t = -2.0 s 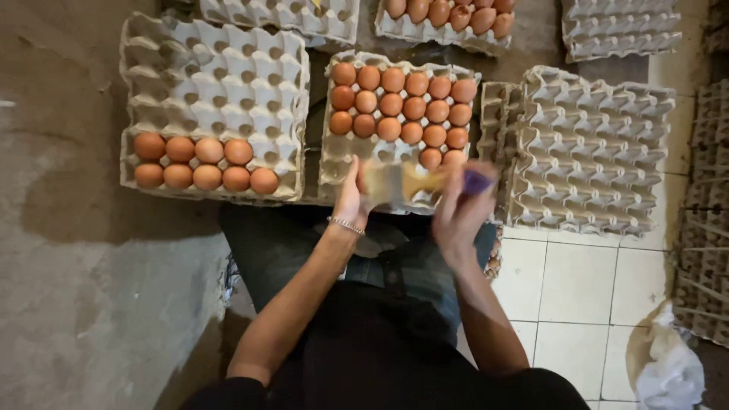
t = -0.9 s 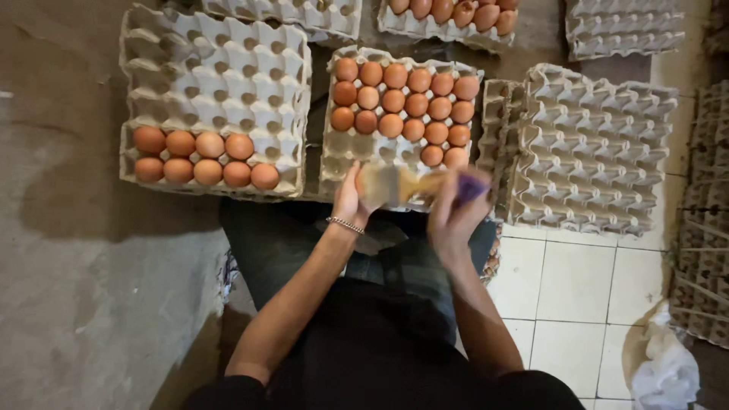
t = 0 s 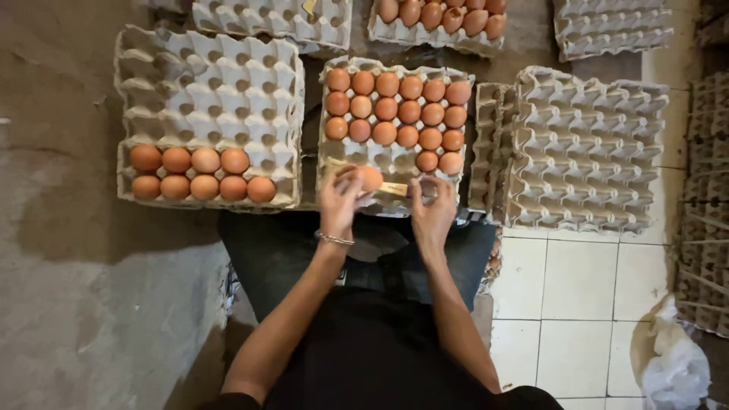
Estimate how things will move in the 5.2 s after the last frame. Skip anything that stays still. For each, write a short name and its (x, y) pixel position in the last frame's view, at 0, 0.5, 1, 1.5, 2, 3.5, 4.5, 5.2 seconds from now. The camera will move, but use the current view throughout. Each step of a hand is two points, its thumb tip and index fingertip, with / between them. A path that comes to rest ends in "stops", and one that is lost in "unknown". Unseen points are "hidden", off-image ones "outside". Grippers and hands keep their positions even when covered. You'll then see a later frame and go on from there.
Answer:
paintbrush with purple-tipped handle: (387, 187) (383, 186) (383, 186) (383, 186) (383, 186) (409, 193) (425, 176) (410, 200)
brown egg: (368, 179) (416, 155) (405, 159) stops
brown egg: (235, 161) (235, 161) (235, 161) (235, 161) (238, 157) (352, 186) (362, 185) (361, 181)
left hand: (361, 171)/(352, 163) (399, 187)/(390, 148) (378, 193)/(371, 159) (234, 179)/(199, 153) (240, 183)/(184, 155) (351, 164)/(354, 163) (362, 164)/(362, 167) (355, 161)/(363, 168)
right hand: (413, 181)/(424, 179) (409, 167)/(428, 146) (404, 173)/(408, 148) (287, 164)/(279, 143) (228, 164)/(228, 147) (428, 181)/(431, 184) (455, 176)/(456, 176) (428, 190)/(430, 194)

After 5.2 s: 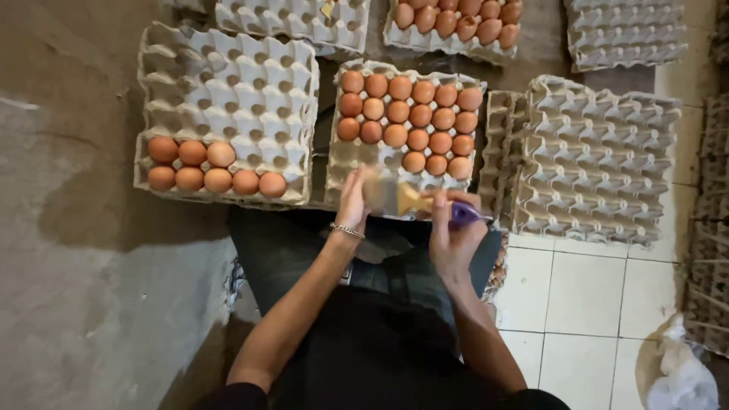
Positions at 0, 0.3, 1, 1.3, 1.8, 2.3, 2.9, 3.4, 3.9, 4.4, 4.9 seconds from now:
paintbrush with purple-tipped handle: (417, 202) (415, 207) (431, 190) (434, 188) (431, 190) (421, 201) (432, 187) (413, 206) (406, 210) (430, 188) (433, 186)
right hand: (436, 191)/(438, 195) (429, 191)/(431, 194) (455, 178)/(455, 179) (464, 185)/(465, 184) (448, 178)/(451, 180) (444, 189)/(446, 195) (459, 182)/(462, 182) (432, 199)/(436, 200) (425, 198)/(427, 202) (453, 185)/(457, 186) (462, 182)/(462, 180)

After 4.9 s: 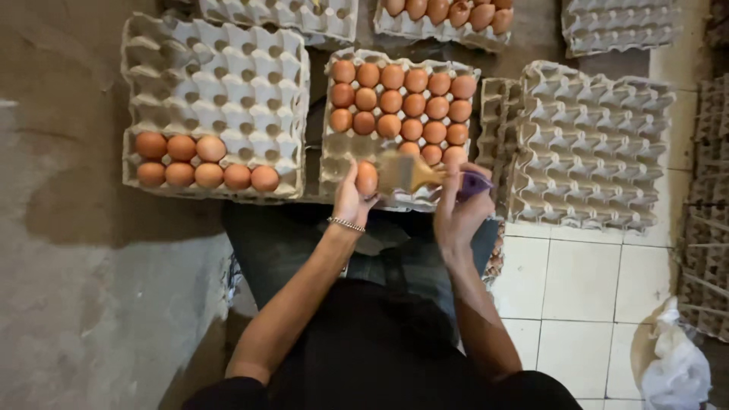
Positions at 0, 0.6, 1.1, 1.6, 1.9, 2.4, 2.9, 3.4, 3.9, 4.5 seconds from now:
paintbrush with purple-tipped handle: (429, 175) (429, 174) (438, 174) (420, 191) (428, 180) (403, 197) (397, 203) (406, 192) (423, 170) (441, 126)
left hand: (357, 154)/(365, 166) (359, 153)/(365, 165) (368, 158)/(372, 166) (371, 157)/(373, 164) (361, 155)/(369, 167) (358, 159)/(370, 169) (359, 151)/(377, 158) (366, 152)/(376, 161) (357, 150)/(371, 160) (343, 158)/(353, 163)
right hand: (459, 170)/(460, 169) (454, 174)/(454, 176) (461, 166)/(460, 168) (444, 177)/(445, 178) (456, 171)/(456, 173) (424, 190)/(421, 196) (408, 195)/(415, 198) (431, 183)/(430, 184) (446, 168)/(445, 171) (472, 121)/(486, 132)

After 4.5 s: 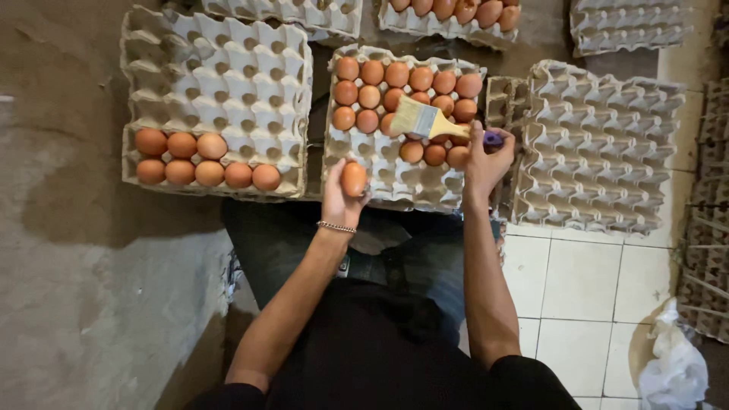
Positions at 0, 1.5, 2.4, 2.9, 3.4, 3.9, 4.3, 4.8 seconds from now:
paintbrush with purple-tipped handle: (444, 126) (410, 129) (410, 129) (438, 127) (414, 176) (417, 179) (399, 191) (396, 211)
brown egg: (354, 179) hidden hidden (390, 148) stops
pale brown egg: (211, 146) (211, 146) (315, 147) (376, 165) (362, 171) (369, 173) (362, 167) (367, 171)
left hand: (344, 157)/(354, 162) (331, 184)/(296, 148) (324, 161)/(297, 127) (370, 157)/(378, 151) (363, 160)/(353, 154) (356, 152)/(367, 151) (354, 144)/(364, 143) (361, 153)/(368, 156)
right hand: (475, 122)/(490, 132) (330, 158)/(324, 132) (304, 143)/(313, 140) (460, 150)/(475, 138) (436, 177)/(430, 175) (449, 178)/(445, 177) (415, 187)/(419, 190) (410, 219)/(416, 218)

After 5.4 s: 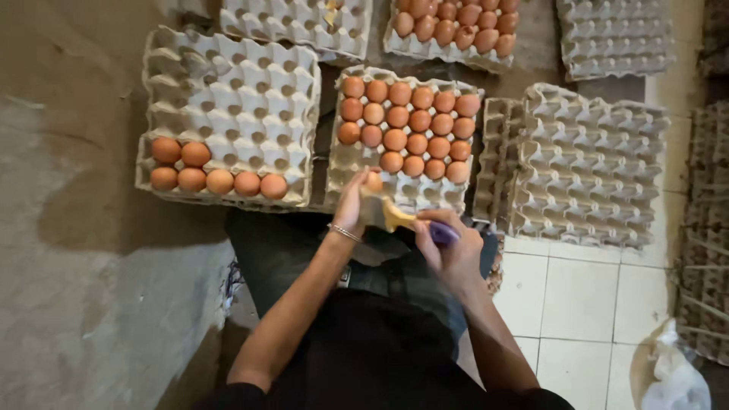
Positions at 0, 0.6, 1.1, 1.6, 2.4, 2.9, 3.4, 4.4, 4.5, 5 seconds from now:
paintbrush with purple-tipped handle: (401, 219) (405, 212) (408, 207) (407, 212) (421, 198) (441, 188) (434, 188) (400, 213) (424, 191) (412, 210)
right hand: (414, 224)/(419, 220) (426, 209)/(428, 212) (418, 218)/(425, 213) (425, 214)/(428, 214) (443, 199)/(443, 203) (459, 193)/(461, 194) (451, 192)/(453, 190) (415, 219)/(418, 217) (459, 188)/(455, 192) (429, 210)/(430, 215)

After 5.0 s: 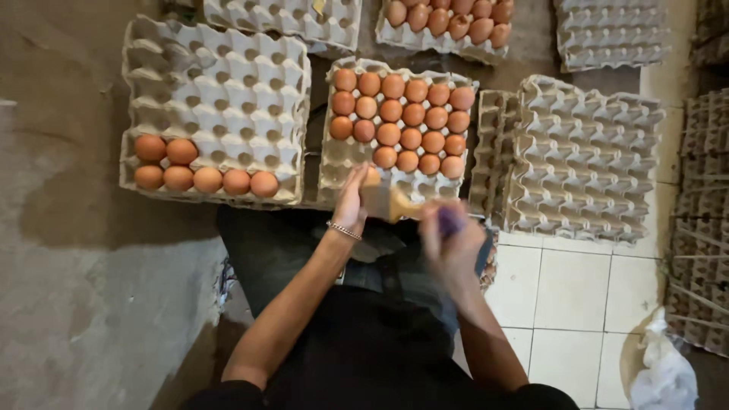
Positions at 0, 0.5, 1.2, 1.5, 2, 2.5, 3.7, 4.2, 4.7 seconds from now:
paintbrush with purple-tipped handle: (406, 208) (406, 205) (428, 183) (435, 180) (417, 194) (397, 210) (420, 196) (401, 210) (400, 206)
left hand: (367, 160)/(373, 164) (360, 161)/(367, 161) (360, 156)/(369, 161) (365, 163)/(372, 165) (362, 164)/(370, 167) (359, 164)/(365, 162) (351, 161)/(361, 171) (345, 159)/(368, 172) (356, 159)/(369, 169)
right hand: (424, 208)/(424, 213) (422, 208)/(424, 207) (456, 183)/(457, 183) (457, 182)/(460, 179) (443, 189)/(440, 197) (416, 211)/(416, 212) (449, 193)/(446, 199) (427, 208)/(426, 211) (412, 214)/(415, 214)

